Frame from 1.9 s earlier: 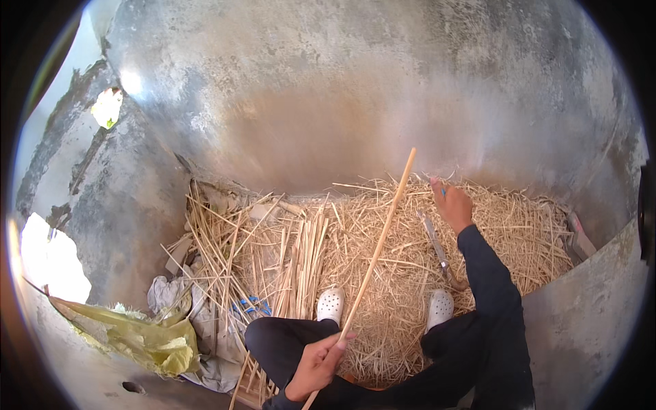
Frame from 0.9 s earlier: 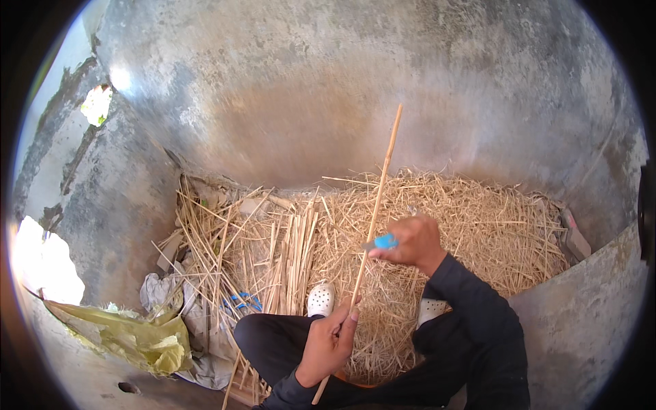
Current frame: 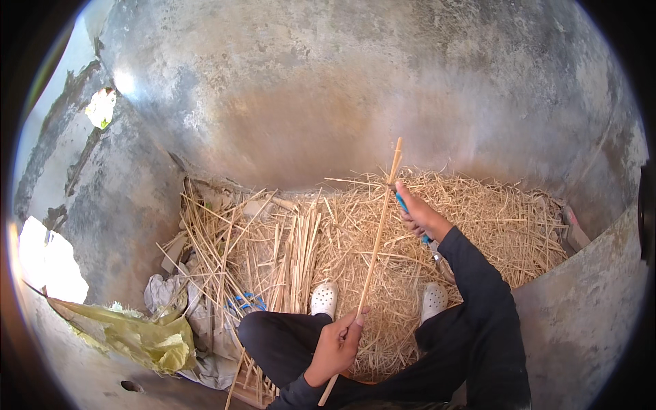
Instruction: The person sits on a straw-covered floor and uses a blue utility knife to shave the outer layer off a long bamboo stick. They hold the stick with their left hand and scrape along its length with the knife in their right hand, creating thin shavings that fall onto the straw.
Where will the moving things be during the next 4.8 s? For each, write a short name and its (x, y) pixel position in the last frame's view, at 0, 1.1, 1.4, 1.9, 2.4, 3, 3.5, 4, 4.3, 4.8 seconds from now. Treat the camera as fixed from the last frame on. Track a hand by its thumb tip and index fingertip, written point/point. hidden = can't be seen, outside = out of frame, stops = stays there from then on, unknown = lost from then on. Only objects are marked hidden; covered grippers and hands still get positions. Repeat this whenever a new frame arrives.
long bamboo stick: (372, 266) (360, 250) (362, 253) (370, 263) (378, 274) (351, 248) (356, 245) (379, 266) (378, 269) (370, 263)
blue utility knife: (406, 208) (370, 271) (374, 263) (396, 221) (413, 193) (378, 251) (377, 241) (408, 202) (407, 198) (403, 211)
left hand: (362, 321)/(368, 309) (342, 299)/(363, 302) (344, 306)/(363, 307) (355, 313)/(374, 315) (367, 324)/(382, 325) (345, 299)/(360, 294) (351, 296)/(364, 292) (368, 323)/(381, 317) (370, 323)/(380, 318) (361, 316)/(373, 309)
right hand: (399, 184)/(415, 217) (354, 289)/(383, 269) (356, 281)/(389, 264) (378, 235)/(409, 224) (397, 199)/(424, 197) (361, 264)/(390, 256) (359, 260)/(393, 240) (389, 207)/(416, 204) (391, 205)/(417, 201) (400, 180)/(411, 214)

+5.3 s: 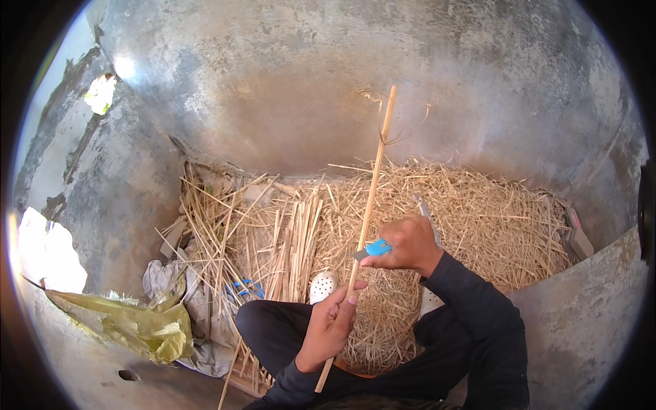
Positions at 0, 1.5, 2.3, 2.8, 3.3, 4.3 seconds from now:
long bamboo stick: (364, 236) (397, 227) (362, 223) (362, 234) (375, 250) (379, 242)
blue utility knife: (380, 247) (421, 191) (378, 240) (375, 243) (411, 196) (439, 185)
left hand: (354, 296)/(363, 283) (375, 301)/(388, 295) (353, 284)/(349, 260) (349, 299)/(346, 279) (352, 325)/(349, 303) (358, 306)/(357, 288)
right hand: (361, 268)/(393, 246) (408, 176)/(400, 195) (359, 255)/(393, 244) (360, 253)/(393, 243) (393, 201)/(419, 203) (420, 176)/(438, 201)

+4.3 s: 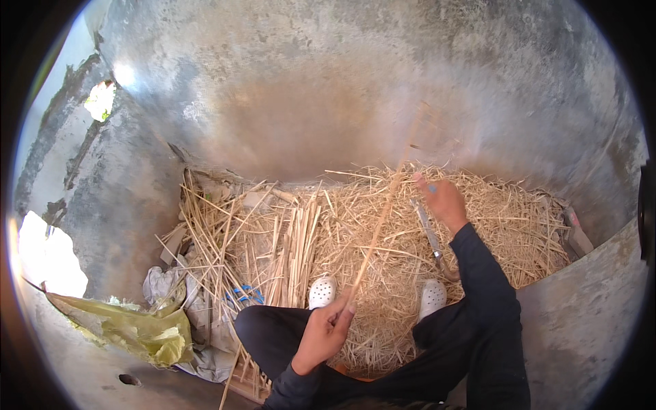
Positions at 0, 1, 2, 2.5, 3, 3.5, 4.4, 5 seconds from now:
long bamboo stick: (373, 246) (355, 243) (356, 236) (357, 243) (367, 263) (361, 256) (353, 252) (373, 259)
blue utility knife: (433, 189) (376, 235) (408, 214) (369, 258) (405, 206) (422, 196) (380, 241) (409, 205)
left hand: (353, 310)/(352, 292) (340, 306)/(337, 281) (350, 304)/(352, 284) (342, 315)/(337, 292) (344, 336)/(343, 313) (344, 326)/(348, 312) (329, 303)/(350, 305) (333, 328)/(354, 335)
right hand: (413, 179)/(433, 204) (354, 253)/(389, 241) (386, 215)/(412, 229) (354, 267)/(389, 255) (388, 212)/(417, 215) (400, 191)/(423, 212) (362, 252)/(393, 249) (387, 218)/(416, 218)

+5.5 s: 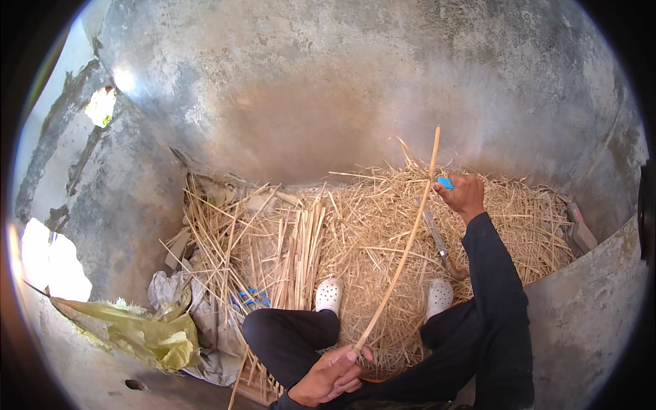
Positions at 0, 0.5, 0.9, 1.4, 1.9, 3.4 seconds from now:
long bamboo stick: (402, 266) (373, 238) (393, 251) (379, 233) (401, 239) (378, 234)
blue utility knife: (446, 182) (405, 232) (423, 195) (398, 239) (433, 204) (403, 230)
left hand: (353, 348)/(371, 357) (346, 331)/(357, 333) (356, 339)/(371, 339) (350, 331)/(366, 333) (353, 352)/(369, 349) (346, 335)/(360, 332)
right hand: (432, 182)/(452, 187) (393, 237)/(417, 237) (397, 214)/(419, 218) (379, 255)/(412, 242) (409, 216)/(439, 213) (384, 238)/(414, 235)

